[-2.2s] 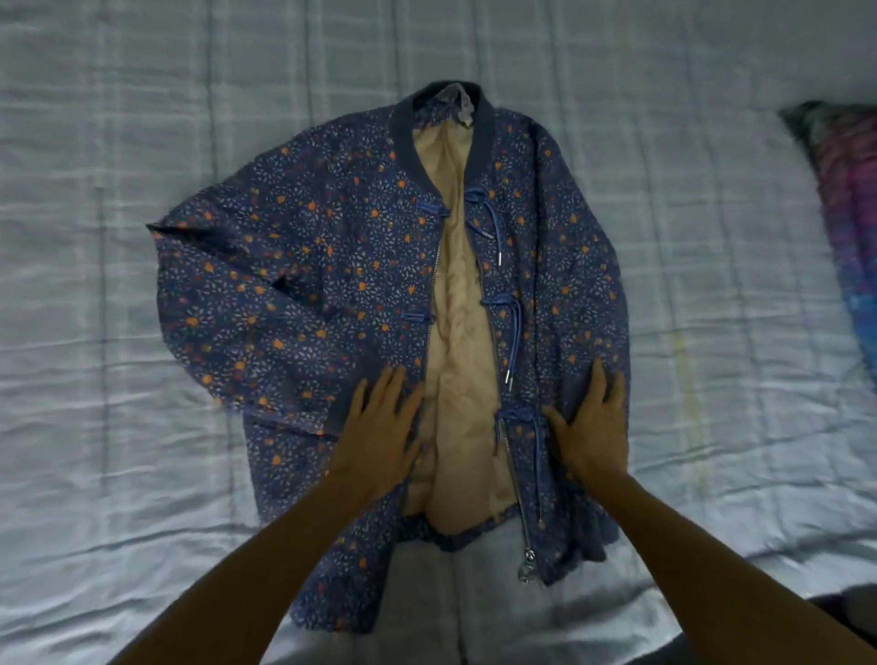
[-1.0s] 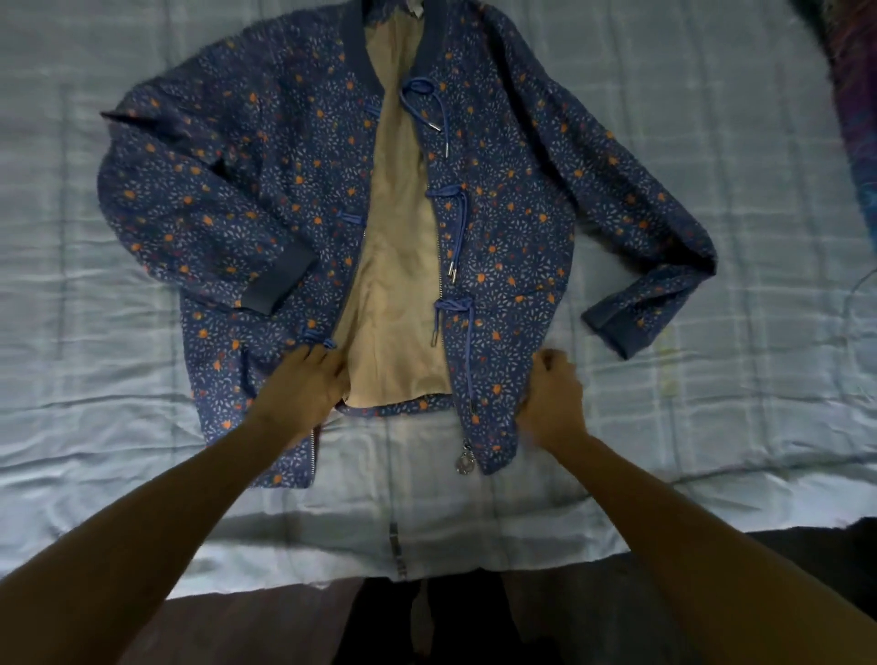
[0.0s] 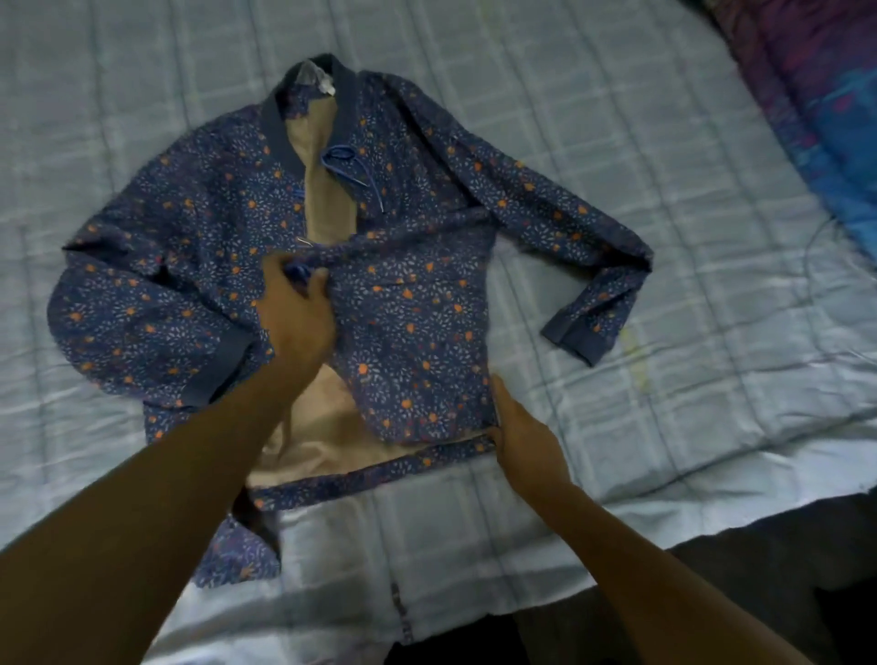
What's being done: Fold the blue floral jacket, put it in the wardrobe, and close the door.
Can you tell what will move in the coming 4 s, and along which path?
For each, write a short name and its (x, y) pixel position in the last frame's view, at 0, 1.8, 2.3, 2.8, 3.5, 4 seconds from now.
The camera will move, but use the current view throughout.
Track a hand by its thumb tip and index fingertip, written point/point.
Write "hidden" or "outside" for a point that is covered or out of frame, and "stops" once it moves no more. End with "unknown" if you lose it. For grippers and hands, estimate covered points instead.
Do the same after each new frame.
blue floral jacket: (322, 302) (312, 304) (319, 287) (297, 270) (308, 298) (323, 314)
left hand: (319, 264)/(298, 256) (159, 310)/(79, 325) (111, 343)/(103, 354) (158, 312)/(129, 292) (352, 446)/(342, 418) (395, 451)/(378, 445)
right hand: (493, 421)/(497, 367) (287, 208)/(298, 177) (271, 155)/(294, 151) (287, 147)/(293, 118) (386, 354)/(410, 323) (456, 410)/(455, 386)

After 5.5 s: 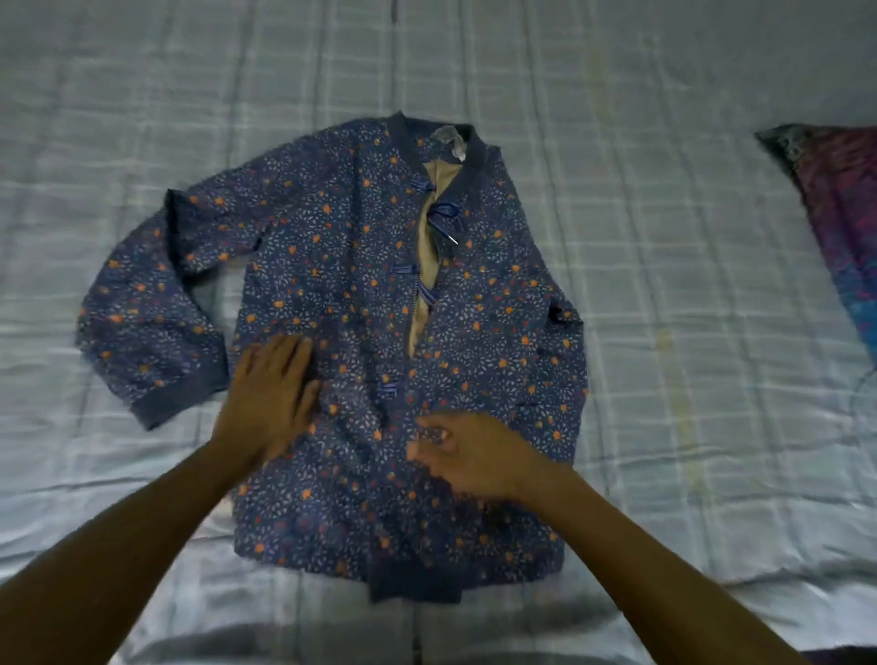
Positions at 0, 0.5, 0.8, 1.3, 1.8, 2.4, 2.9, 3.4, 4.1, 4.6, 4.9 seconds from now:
blue floral jacket: (404, 350) (405, 356) (398, 357) (414, 360) (420, 356) (409, 369) (312, 378) (317, 360) (327, 374) (331, 381) (333, 369)
left hand: (320, 376)/(302, 349) (179, 351)/(121, 358) (274, 284)/(268, 268) (417, 404)/(415, 406) (366, 574)/(376, 493) (410, 399)/(404, 353) (173, 464)/(176, 444) (305, 618)/(326, 500) (308, 541)/(307, 532) (291, 447)/(285, 404) (336, 559)/(343, 506)
right hand: (411, 444)/(417, 411) (417, 451)/(436, 382) (413, 448)/(431, 380) (485, 433)/(480, 420) (427, 506)/(432, 461) (524, 376)/(524, 366) (316, 460)/(327, 406) (326, 551)/(343, 469) (381, 542)/(379, 520) (364, 510)/(356, 461) (352, 510)/(338, 436)

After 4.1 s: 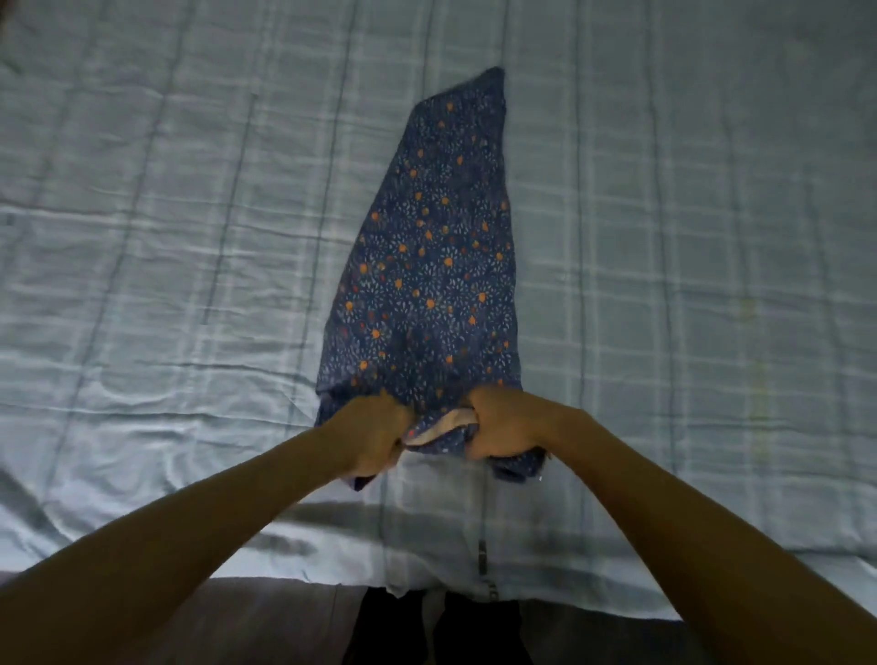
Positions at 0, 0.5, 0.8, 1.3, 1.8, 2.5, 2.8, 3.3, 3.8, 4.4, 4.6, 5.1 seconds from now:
blue floral jacket: (432, 295) (438, 299) (435, 292) (440, 291) (439, 327) (449, 346) (443, 337) (438, 322) (445, 307) hidden hidden hidden
left hand: (402, 438)/(400, 431) (394, 355)/(392, 316) (425, 457)/(436, 413) (413, 404)/(418, 395) (424, 381)/(413, 337) (414, 317)/(421, 296) (450, 385)/(433, 319) (447, 387)/(429, 298) (416, 366)/(428, 304) unknown
right hand: (469, 448)/(464, 431) (459, 417)/(455, 373) (434, 423)/(428, 356) (461, 408)/(460, 389) (457, 412)/(463, 355) (494, 311)/(483, 285) (449, 386)/(458, 319) (441, 378)/(445, 281) (489, 344)/(466, 293) unknown

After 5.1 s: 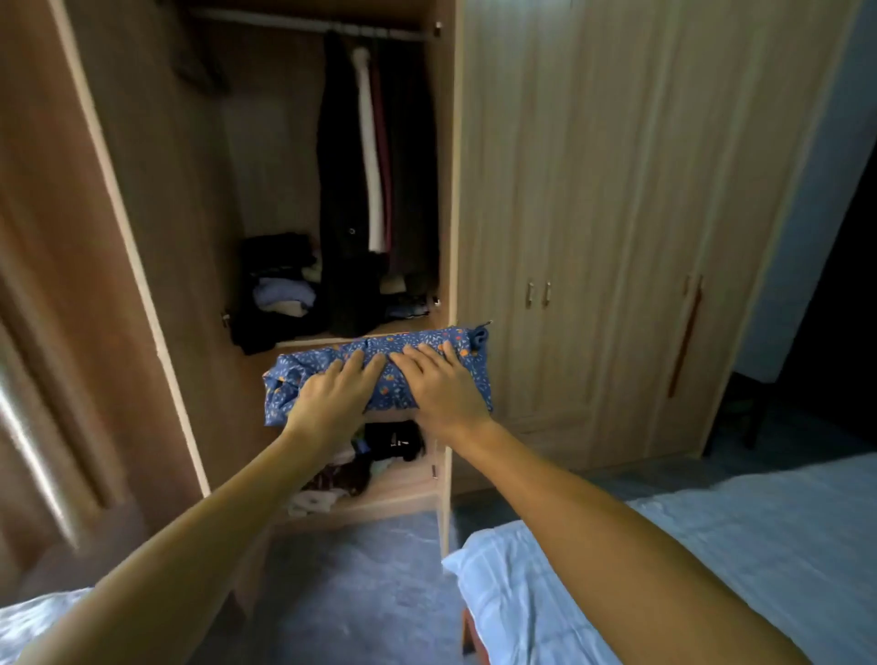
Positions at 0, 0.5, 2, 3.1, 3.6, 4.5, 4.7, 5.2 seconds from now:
blue floral jacket: (380, 373) (302, 342) (276, 271) (285, 291) (282, 280) stops
wooden wardrobe door, left-hinged: (171, 288) (171, 288) (171, 288) (171, 288) (171, 288) (171, 288) (171, 288) (187, 234)
left hand: (343, 427)/(365, 372) (269, 383)/(280, 339) (261, 286)/(267, 259) (267, 321)/(269, 280) (290, 287)/(281, 266) (282, 286)/(270, 279) (262, 299)/(249, 305) (173, 291)/(142, 289)
right hand: (428, 409)/(403, 357) (334, 369)/(309, 325) (288, 281)/(281, 257) (286, 304)/(283, 275) (285, 286)/(291, 265) (293, 282)/(294, 277) (282, 292)/(279, 287) (203, 297)/(200, 294)

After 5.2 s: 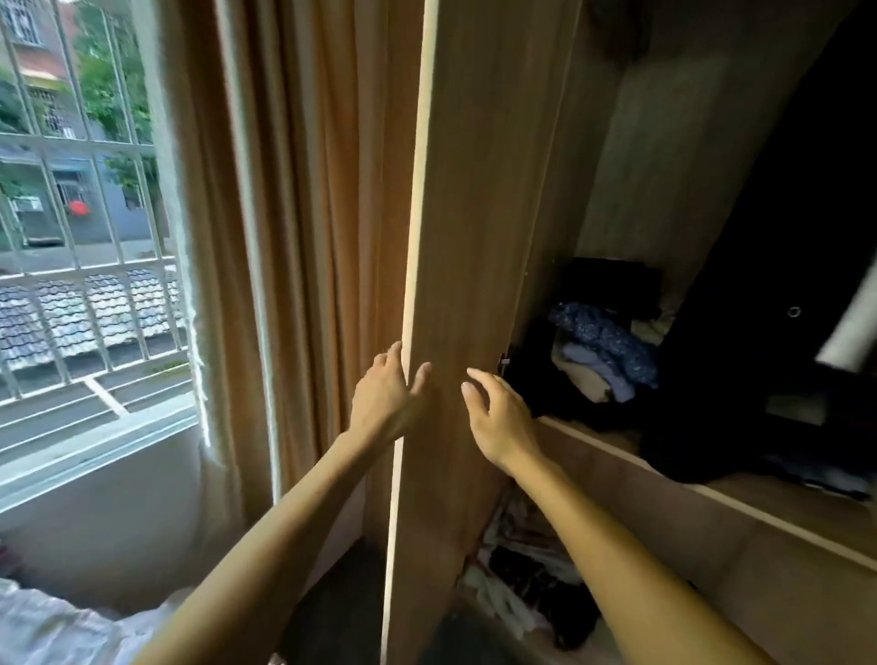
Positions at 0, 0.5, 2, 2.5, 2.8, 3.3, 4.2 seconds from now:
wooden wardrobe door, left-hinged: (466, 302) (492, 302) (611, 246) (609, 319) stops
left hand: (428, 362)/(398, 338) (441, 378)/(426, 352) (690, 383)/(704, 332) (788, 436)/(777, 418) outside outside (751, 366)/(731, 343)
right hand: (467, 383)/(468, 369) (491, 361)/(499, 352) (725, 368)/(731, 355) (804, 454)/(816, 438) outside outside (741, 407)/(763, 359)

